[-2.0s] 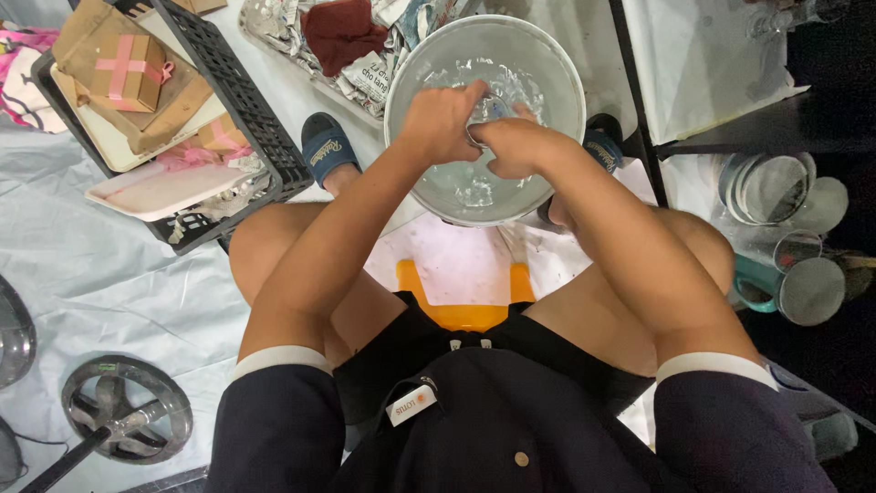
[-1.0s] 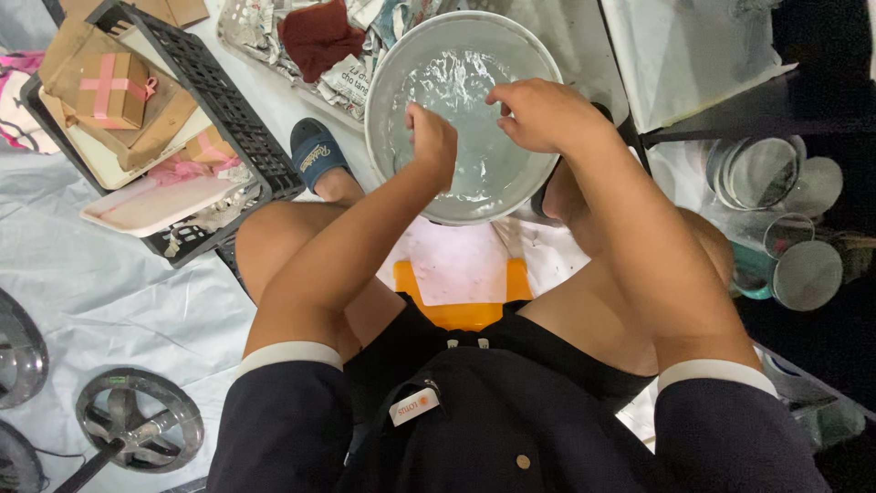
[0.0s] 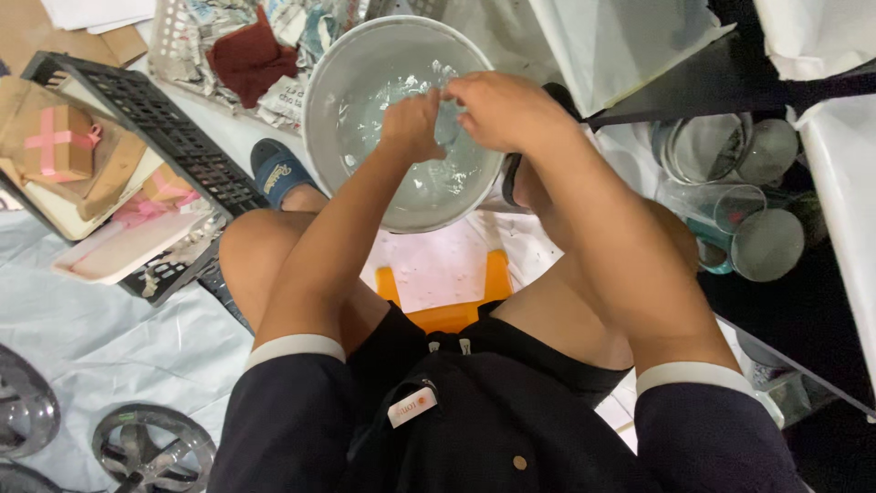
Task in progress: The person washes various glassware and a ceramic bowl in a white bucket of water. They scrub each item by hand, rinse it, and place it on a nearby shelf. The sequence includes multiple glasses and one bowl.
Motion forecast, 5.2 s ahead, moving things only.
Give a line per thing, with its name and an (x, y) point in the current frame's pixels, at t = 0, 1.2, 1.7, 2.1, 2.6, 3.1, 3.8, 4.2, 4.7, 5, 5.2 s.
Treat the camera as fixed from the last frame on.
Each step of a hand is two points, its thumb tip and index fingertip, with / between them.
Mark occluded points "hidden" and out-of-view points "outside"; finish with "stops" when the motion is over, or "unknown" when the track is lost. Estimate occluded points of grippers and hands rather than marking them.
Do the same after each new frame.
tall clear glass with blue print: (441, 123) (397, 97) (401, 97) (400, 107) (411, 117) (415, 113) (395, 131) (349, 149) (374, 150) (405, 153) (418, 151)
left hand: (437, 156)/(433, 102) (410, 140)/(379, 74) (408, 143)/(383, 80) (407, 145)/(384, 92) (411, 152)/(392, 98) (414, 144)/(396, 90) (401, 164)/(392, 104) (375, 146)/(368, 105) (397, 182)/(388, 141) (423, 185)/(411, 142) (432, 189)/(437, 144)
right hand: (466, 121)/(451, 100) (423, 141)/(402, 130) (424, 138)/(398, 127) (429, 136)/(395, 119) (444, 142)/(422, 138) (433, 148)/(413, 141) (444, 118)/(417, 106) (444, 126)/(420, 108) (451, 140)/(430, 118) stops

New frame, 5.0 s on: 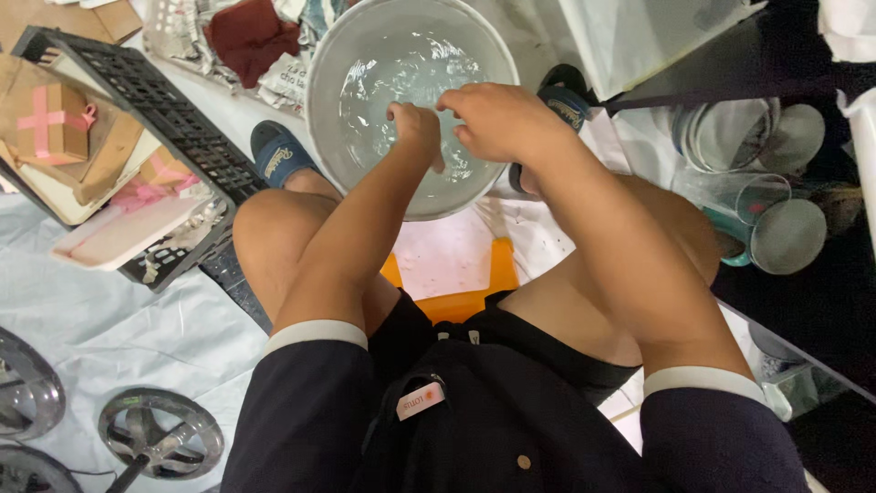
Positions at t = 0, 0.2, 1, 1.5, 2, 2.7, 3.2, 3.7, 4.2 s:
tall clear glass with blue print: (415, 140) (428, 138) (447, 94) (430, 93) (426, 82) (414, 64) (401, 73) (398, 102) (417, 117)
left hand: (433, 174)/(420, 129) (442, 177)/(447, 131) (448, 137)/(451, 68) (431, 134)/(425, 70) (430, 122)/(418, 57) (427, 111)/(410, 42) (409, 111)/(387, 41) (405, 138)/(384, 70) (419, 152)/(407, 104)
right hand: (463, 131)/(443, 108) (462, 131)/(444, 107) (470, 129)/(447, 118) (460, 137)/(436, 127) (473, 130)/(445, 123) (456, 122)/(433, 103) (450, 108)/(411, 90) (465, 99)/(439, 75) (452, 105)/(431, 81)

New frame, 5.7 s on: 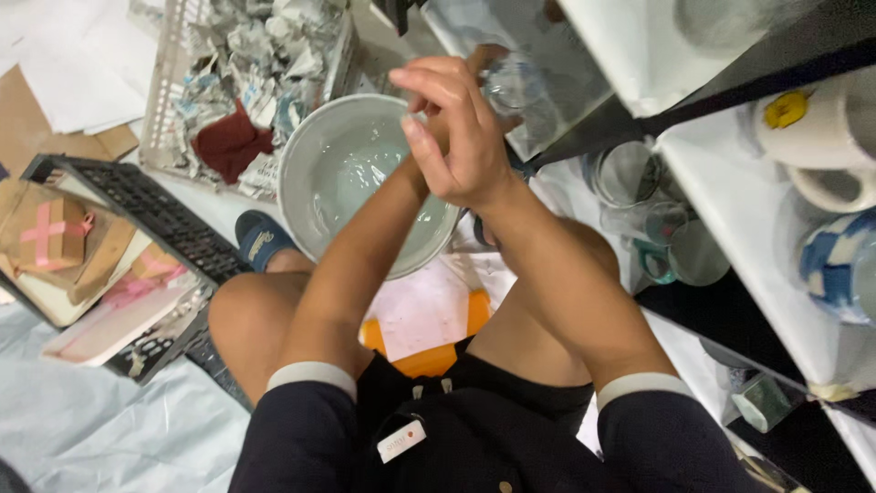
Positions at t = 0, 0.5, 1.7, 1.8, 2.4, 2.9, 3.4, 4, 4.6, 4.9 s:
tall clear glass with blue print: (512, 88) hidden (602, 62) stops
clear textured glass: (739, 19) (739, 19) outside outside (312, 200) (340, 179) (356, 206) (337, 211) (334, 186) (347, 171)
left hand: (503, 116)/(507, 78) (582, 103)/(599, 63) (843, 25)/outside (822, 22)/outside (295, 181)/(277, 168) (313, 201)/(296, 167) (315, 208)/(298, 180) (311, 208)/(295, 183) (353, 176)/(342, 176) (380, 185)/(367, 178)
right hand: (411, 117)/(405, 74) (425, 118)/(427, 72) (411, 131)/(428, 82) (416, 126)/(430, 71) (356, 157)/(325, 133) (402, 198)/(407, 152) (409, 222)/(418, 184) (386, 227)/(380, 183) (356, 207)/(332, 155) (373, 197)/(345, 149)

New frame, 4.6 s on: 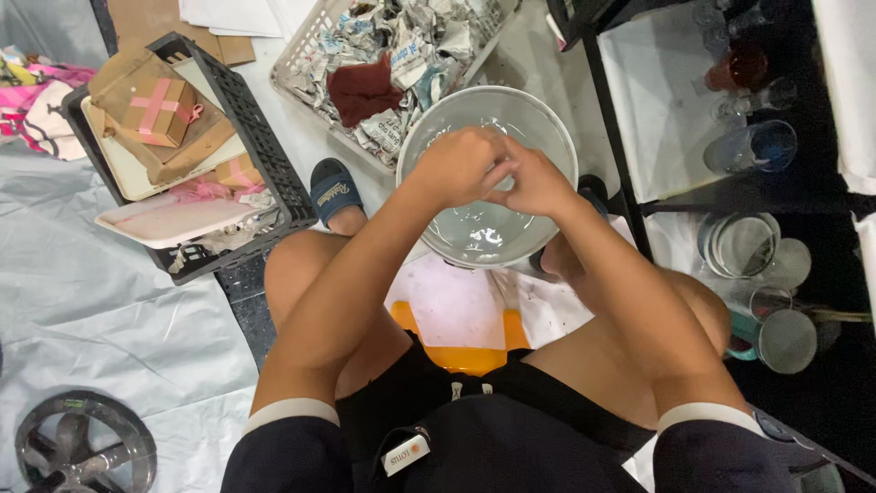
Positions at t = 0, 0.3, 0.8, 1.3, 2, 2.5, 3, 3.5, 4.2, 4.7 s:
clear textured glass: (500, 173) (508, 163) (510, 166) (495, 177) (495, 187) (489, 177) (482, 164) (500, 173) (505, 177) (531, 215)
left hand: (512, 170)/(496, 166) (522, 187)/(506, 176) (501, 185)/(493, 176) (479, 209)/(475, 181) (482, 197)/(481, 175) (470, 179)/(473, 163) (478, 154)/(472, 146) (521, 199)/(497, 191) (502, 163)/(490, 151) (476, 186)/(463, 160)
right hand: (485, 198)/(485, 143) (501, 196)/(496, 144) (498, 201)/(513, 142) (495, 210)/(518, 156) (488, 234)/(489, 212) (463, 213)/(472, 188) (464, 190)/(481, 144) (499, 205)/(486, 151) (506, 217)/(520, 167) (505, 220)/(519, 189)

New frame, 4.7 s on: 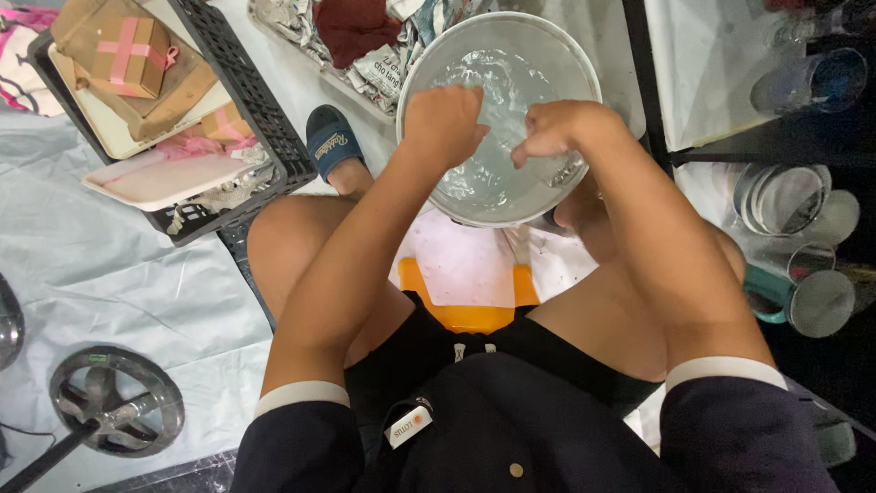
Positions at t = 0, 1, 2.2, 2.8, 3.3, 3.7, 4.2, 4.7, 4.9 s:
clear textured glass: (550, 162) (499, 124) (509, 121) (493, 142) (491, 131) (490, 123) (479, 121) (461, 146) (454, 159)
left hand: (488, 132)/(472, 101) (473, 134)/(469, 112) (502, 145)/(512, 85) (506, 178)/(508, 117) (492, 170)/(496, 121) (498, 148)/(502, 97) (479, 145)/(468, 83) (460, 177)/(442, 137) (475, 173)/(443, 159)
right hand: (521, 168)/(537, 132) (501, 158)/(508, 109) (497, 155)/(508, 120) (471, 180)/(489, 150) (480, 146)/(489, 157) (476, 117)/(489, 148) (517, 133)/(514, 121) (525, 151)/(520, 122) (527, 154)/(521, 123)

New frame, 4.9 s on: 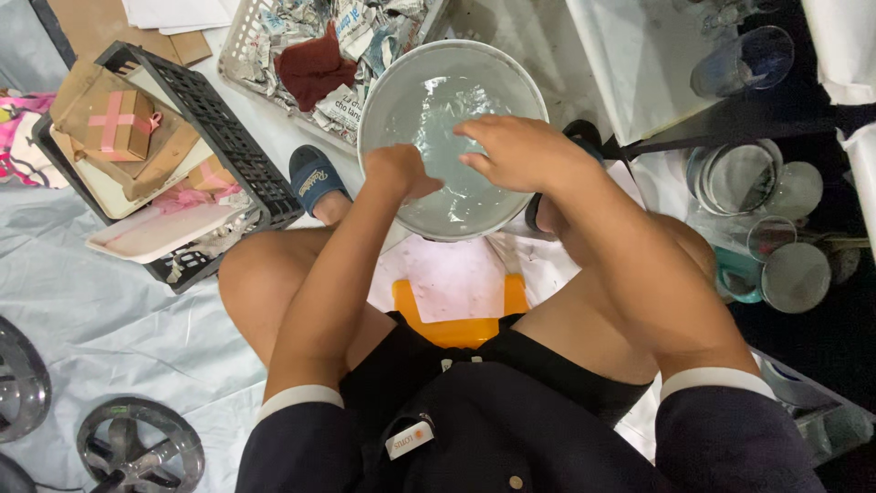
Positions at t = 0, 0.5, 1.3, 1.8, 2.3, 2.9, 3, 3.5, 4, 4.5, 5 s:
clear textured glass: (416, 175) (429, 178) (453, 131) (441, 136) (440, 135) (434, 152) (436, 156) (427, 149) (411, 180) (428, 173) (439, 151)
left hand: (437, 186)/(406, 176) (448, 189)/(426, 162) (458, 155)/(449, 105) (449, 158)/(437, 109) (446, 154)/(439, 111) (435, 167)/(424, 135) (437, 164)/(425, 131) (427, 177)/(412, 128) (432, 194)/(411, 174) (445, 190)/(421, 159) (444, 172)/(427, 131)
right hand: (465, 160)/(458, 132) (481, 154)/(476, 122) (485, 135)/(466, 107) (456, 151)/(433, 118) (446, 156)/(431, 141) (437, 165)/(411, 152) (433, 163)/(414, 153) (480, 149)/(457, 124) (479, 153)/(454, 130) (485, 162)/(467, 138) (482, 154)/(464, 134)

